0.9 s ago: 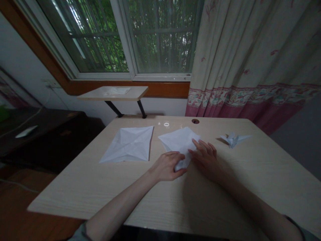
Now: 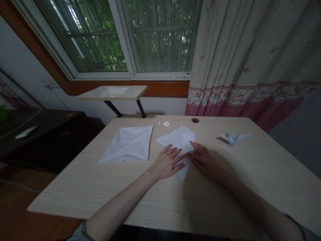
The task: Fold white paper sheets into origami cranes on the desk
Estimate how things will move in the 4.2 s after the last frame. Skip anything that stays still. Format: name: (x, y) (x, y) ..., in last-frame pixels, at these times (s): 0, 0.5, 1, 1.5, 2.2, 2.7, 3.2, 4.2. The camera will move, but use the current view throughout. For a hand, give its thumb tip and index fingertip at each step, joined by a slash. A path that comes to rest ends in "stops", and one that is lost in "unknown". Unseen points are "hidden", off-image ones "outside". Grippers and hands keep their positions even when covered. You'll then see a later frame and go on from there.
left hand: (185, 166)/(187, 156) (186, 170)/(186, 158) (187, 172)/(185, 160) (189, 175)/(187, 161) (186, 169)/(187, 161) (184, 166)/(187, 161) (182, 165)/(187, 161) (180, 164)/(188, 160)
right hand: (195, 158)/(187, 156) (198, 157)/(189, 154) (198, 157)/(189, 154) (197, 156)/(190, 152) (198, 153)/(198, 156) (196, 156)/(198, 159) (196, 161)/(198, 163) (194, 172)/(199, 174)

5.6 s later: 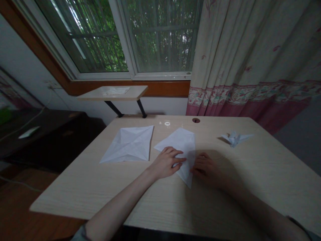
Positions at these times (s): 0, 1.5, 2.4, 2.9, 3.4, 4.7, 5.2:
left hand: (182, 165)/(187, 161) (186, 168)/(188, 166) (188, 185)/(190, 164) (186, 168)/(182, 158) (183, 158)/(182, 156) (184, 161)/(191, 155) (185, 165)/(184, 156)
right hand: (192, 169)/(191, 174) (200, 157)/(192, 150) (202, 157)/(198, 156) (200, 155)/(199, 157) (201, 155)/(198, 156) (197, 155)/(196, 157) (198, 156)/(191, 151)

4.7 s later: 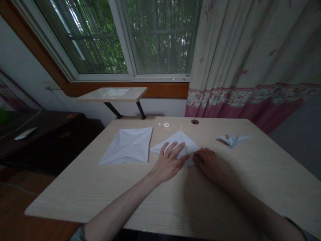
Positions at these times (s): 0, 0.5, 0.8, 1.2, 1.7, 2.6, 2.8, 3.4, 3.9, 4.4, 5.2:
folded white paper square: (182, 149) (181, 147) (180, 146) (182, 145) (187, 147) (190, 147) stops
left hand: (184, 163)/(189, 157) (184, 166)/(183, 158) (183, 164)/(186, 160) (181, 162)/(184, 158) (177, 159)/(181, 157) (176, 161)/(182, 157) (175, 162)/(182, 158) (174, 161)/(181, 159) (176, 155)/(176, 155) (177, 155)/(172, 155) (178, 159)/(171, 158)
right hand: (196, 157)/(195, 158) (197, 158)/(190, 153) (197, 159)/(190, 153) (198, 159)/(192, 155) (197, 163)/(194, 166) (195, 163)/(186, 157) (196, 163)/(186, 157) (196, 162)/(186, 157) (195, 162)/(186, 157) stops

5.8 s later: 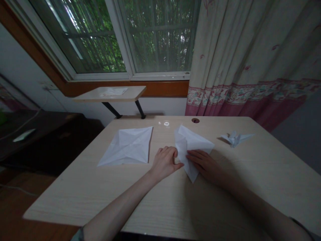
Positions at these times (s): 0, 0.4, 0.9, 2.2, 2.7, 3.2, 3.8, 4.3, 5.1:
left hand: (183, 164)/(176, 158) (185, 169)/(176, 162) (187, 177)/(177, 172) (183, 163)/(176, 168) (177, 155)/(172, 162) (179, 157)/(171, 164) (176, 153)/(173, 158) (180, 158)/(181, 155) (184, 164)/(188, 161)

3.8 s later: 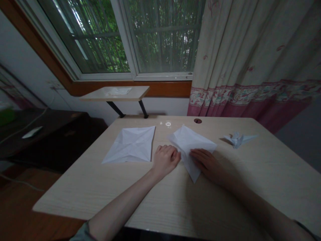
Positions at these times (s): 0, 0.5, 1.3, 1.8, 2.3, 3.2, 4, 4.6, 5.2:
left hand: (179, 152)/(175, 158) (183, 157)/(184, 155) (186, 163)/(190, 160) (183, 156)/(184, 153) (189, 172)/(185, 151) (181, 156)/(181, 155) (183, 157)/(183, 158) (185, 158)/(185, 161) (183, 160)/(185, 153)
right hand: (196, 161)/(189, 155) (197, 162)/(189, 155) (199, 159)/(192, 154) (200, 157)/(191, 151) (198, 163)/(189, 160) (197, 166)/(193, 161) (204, 152)/(206, 146) (200, 156)/(195, 151) (197, 162)/(190, 154)

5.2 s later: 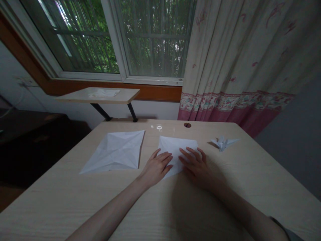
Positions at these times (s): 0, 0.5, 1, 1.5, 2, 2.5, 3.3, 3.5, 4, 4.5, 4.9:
left hand: (172, 165)/(175, 158) (172, 165)/(174, 158) (172, 165)/(173, 160) (172, 167)/(174, 164) (172, 170)/(177, 164) stops
right hand: (187, 167)/(179, 159) (186, 167)/(177, 166) (187, 165)/(180, 163) (186, 166)/(180, 165) (189, 163)/(182, 163) (192, 162)/(184, 160) (189, 161)/(188, 163) (190, 160)/(188, 163) (190, 161)/(188, 163) (189, 161)/(187, 163) (187, 164)/(187, 167)

